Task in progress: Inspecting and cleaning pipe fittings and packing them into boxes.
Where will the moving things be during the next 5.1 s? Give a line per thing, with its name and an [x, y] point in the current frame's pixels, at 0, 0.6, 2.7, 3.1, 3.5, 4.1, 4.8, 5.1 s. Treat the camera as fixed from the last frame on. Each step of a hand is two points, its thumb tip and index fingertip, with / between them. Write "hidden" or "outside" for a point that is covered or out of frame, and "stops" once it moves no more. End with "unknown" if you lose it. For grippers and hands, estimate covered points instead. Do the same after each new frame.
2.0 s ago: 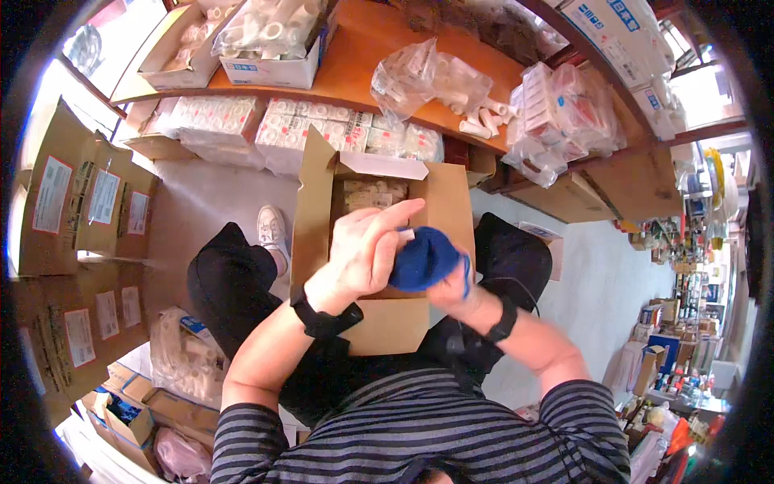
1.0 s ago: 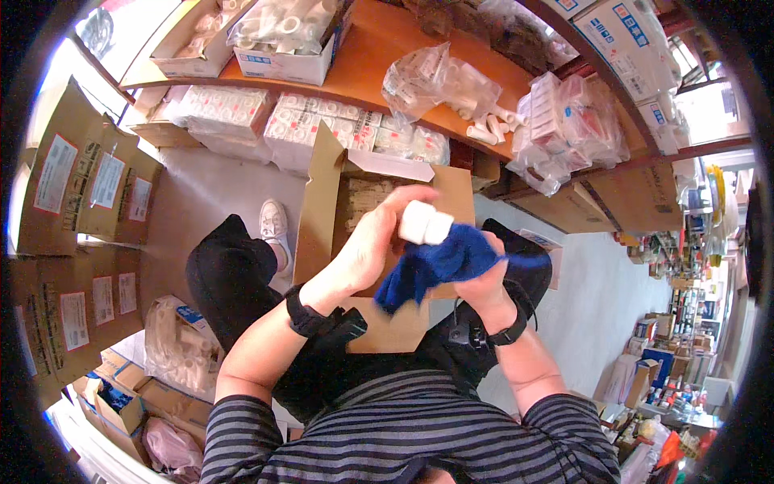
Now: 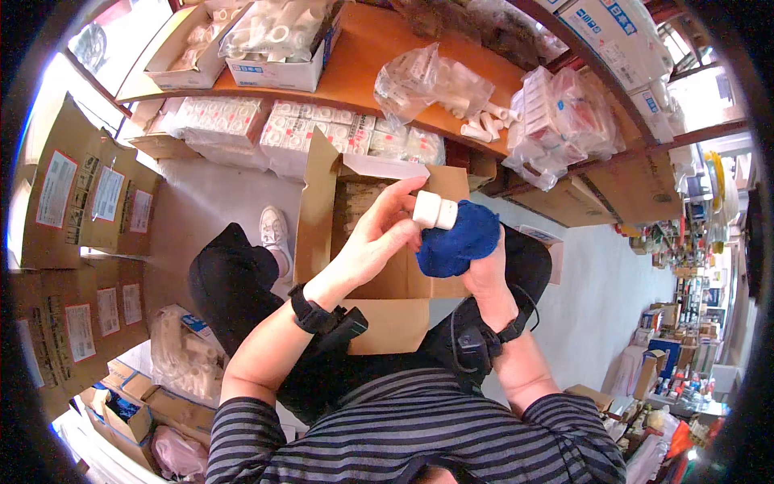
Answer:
white plastic pipe fitting: [435, 212] [415, 221] [488, 202] [430, 220] [420, 227] [408, 198] [417, 237] [432, 228]
blue cloth: [460, 240] [449, 228] [457, 243] [413, 265] [449, 232] [438, 247] [428, 265] [437, 253]
left hand: [416, 223]/[423, 188] [419, 241]/[420, 199] [428, 248]/[422, 194] [433, 244]/[427, 198] [423, 241]/[422, 209] [417, 222]/[407, 183] [412, 255]/[434, 216] [428, 250]/[436, 212]
right hand: [456, 222]/[452, 214] [430, 227]/[434, 204] [489, 195]/[464, 199] [446, 209]/[420, 204] [445, 227]/[441, 206] [477, 199]/[459, 198] [430, 252]/[426, 236] [444, 249]/[442, 233]

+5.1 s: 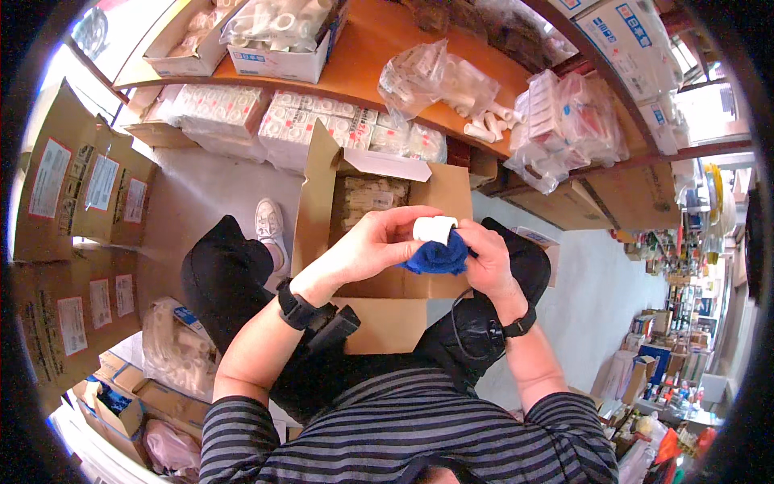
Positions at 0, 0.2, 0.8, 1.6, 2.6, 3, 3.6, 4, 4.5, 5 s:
white plastic pipe fitting: [434, 230] [435, 234] [442, 230] [428, 253] [440, 271] [535, 244] [642, 285] [648, 259] [658, 261] [550, 239]
blue cloth: [438, 255] [440, 262] [455, 257] [479, 249] [411, 292] [384, 269] [261, 243] [258, 243] [270, 248] [265, 253]
left hand: [430, 253]/[439, 214] [424, 254]/[435, 217] [433, 252]/[442, 222] [410, 270]/[445, 235] [410, 251]/[420, 260] [372, 240]/[375, 211] [199, 219]/[216, 195] [192, 223]/[211, 194] [206, 224]/[228, 210] [194, 226]/[227, 220]
right hand: [445, 251]/[444, 235] [437, 255]/[438, 235] [454, 253]/[449, 243] [508, 226]/[488, 212] [432, 286]/[442, 251] [528, 258]/[540, 233] [638, 286]/[646, 282] [644, 264]/[657, 256] [652, 263]/[662, 254] [549, 238]/[553, 232]

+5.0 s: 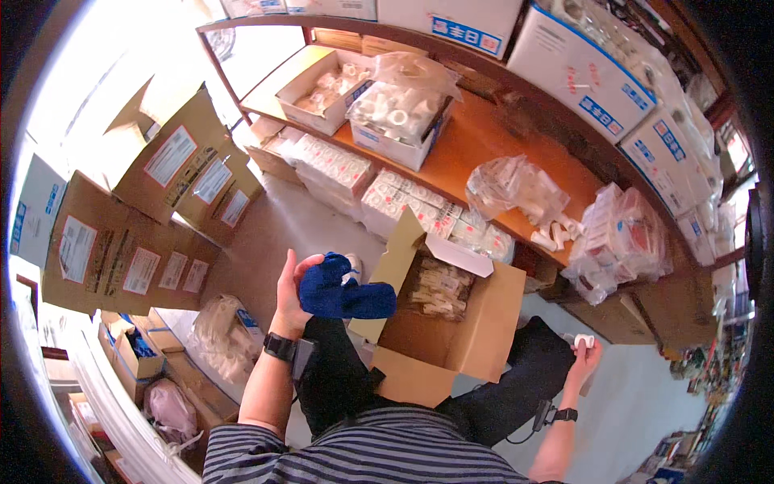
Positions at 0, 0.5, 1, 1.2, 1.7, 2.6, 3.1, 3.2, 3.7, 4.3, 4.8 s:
white plastic pipe fitting: [584, 342] [581, 340] [579, 337] [578, 336] [614, 317] [609, 318] [611, 321] [615, 324] [665, 314] [716, 244] [710, 238]
blue cloth: [340, 292] [343, 293] [341, 293] [342, 292] [338, 283] [372, 246] [384, 245] [383, 245] [390, 244] [357, 263] [368, 275]
left hand: [290, 252]/[319, 257] [302, 256]/[334, 260] [299, 258]/[330, 263] [293, 258]/[323, 264] [292, 233]/[314, 249] [347, 199]/[361, 208] [364, 202]/[377, 210] [364, 202]/[377, 210] [374, 202]/[385, 207] [329, 220]/[352, 226] [341, 233]/[370, 243]
right hand: [582, 342]/[589, 337] [579, 339]/[587, 335] [577, 337]/[585, 333] [576, 338]/[585, 334] [608, 330]/[621, 310] [609, 339]/[614, 317] [600, 351]/[613, 318] [601, 351]/[614, 320] [657, 326]/[672, 309] [712, 242]/[721, 247] [709, 234]/[716, 236]

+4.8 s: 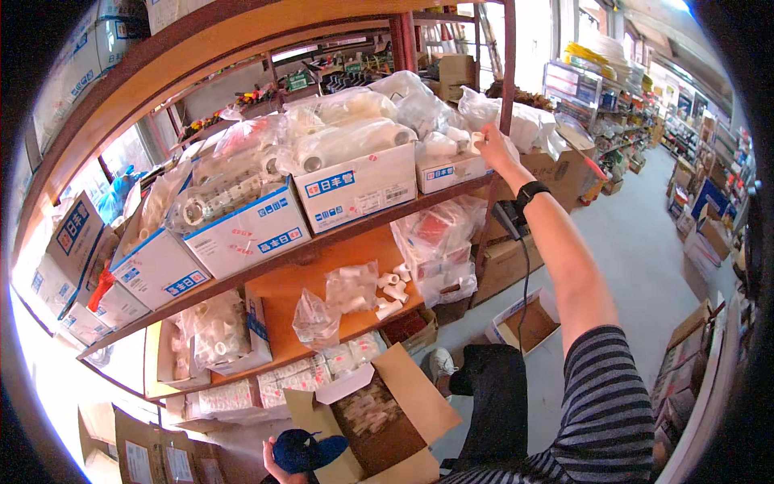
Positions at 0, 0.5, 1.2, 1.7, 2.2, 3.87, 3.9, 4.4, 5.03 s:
blue cloth: [305, 451] [360, 446] [422, 458] [476, 443] [474, 336] [461, 337] [461, 336] [461, 334] [484, 353]
clear bag of white pipe fittings: [369, 409] [369, 409] [369, 409] [369, 409] [373, 412] [345, 289] stops
left hand: [263, 443]/[285, 433] [331, 441]/[344, 435] [430, 480]/[432, 458] [414, 427]/[405, 405] [363, 422]/[365, 421] [339, 319]/[335, 312] [334, 307]/[332, 305] [332, 314]/[339, 313] [312, 465]/[308, 457]
right hand: [476, 139]/[483, 129] [409, 420]/[395, 398] [442, 469]/[419, 456] [469, 423]/[459, 419] [466, 364]/[463, 351] [446, 358]/[448, 346] [447, 359]/[449, 347] [446, 352]/[449, 342] [468, 358]/[474, 352]

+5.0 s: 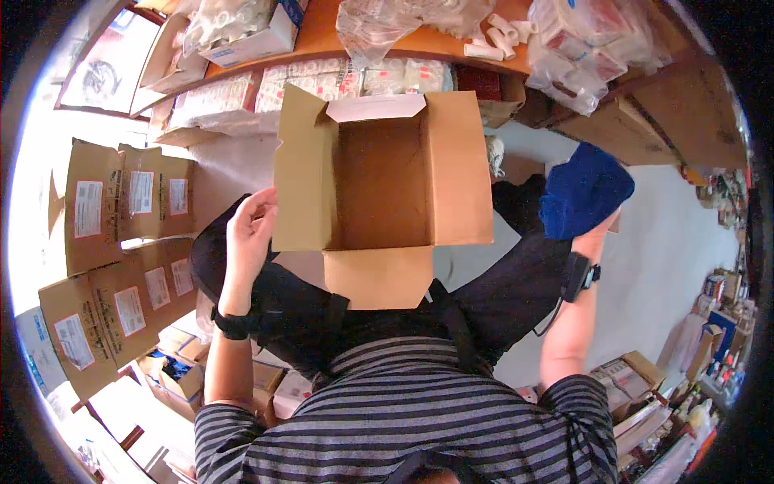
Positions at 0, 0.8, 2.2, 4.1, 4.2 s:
blue cloth: [583, 191] [616, 135] [645, 285] [466, 177] [467, 176]
white and blue cardboard box with brown interior: [382, 184] [396, 183] [481, 147] [455, 120] [456, 120]
left hand: [273, 208]/[273, 193] [356, 109]/[364, 113] [445, 132]/[457, 115] [402, 163]/[427, 145] [396, 161]/[421, 143]
right hand: [561, 178]/[573, 177] [605, 166]/[625, 144] [656, 264]/[650, 251] [459, 205]/[469, 171] [448, 211]/[457, 175]

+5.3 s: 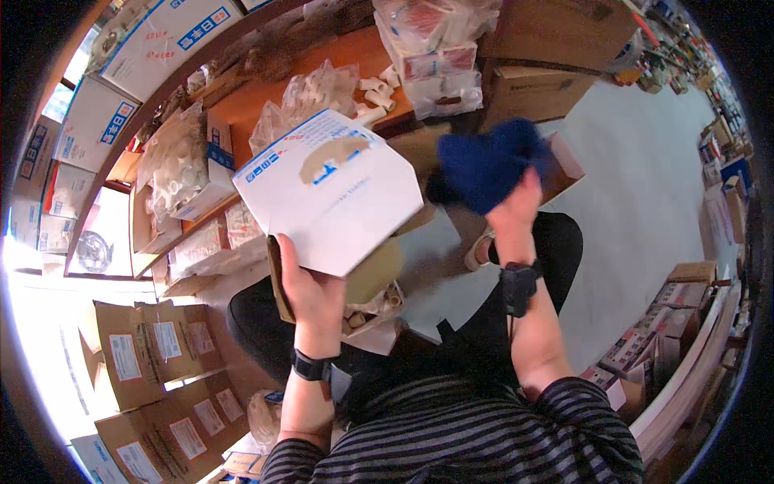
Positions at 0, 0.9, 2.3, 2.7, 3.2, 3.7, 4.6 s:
blue cloth: [490, 165] [440, 256] [439, 198] [474, 186] [423, 169] [332, 228] [392, 307]
white and blue cardboard box with brown interior: [335, 203] [353, 220] [354, 234] [355, 219] [345, 223] [337, 230] [338, 211]
left hand: [281, 237]/[304, 212] [291, 239]/[310, 219] [346, 267]/[353, 246] [334, 257]/[340, 238] [347, 258]/[349, 238] [346, 262]/[336, 237] [331, 252]/[331, 237]
right hand: [525, 160]/[504, 140] [428, 232]/[418, 231] [392, 148]/[411, 155] [520, 124]/[515, 127] [503, 182]/[447, 118] [318, 250]/[311, 220] [431, 291]/[424, 239]

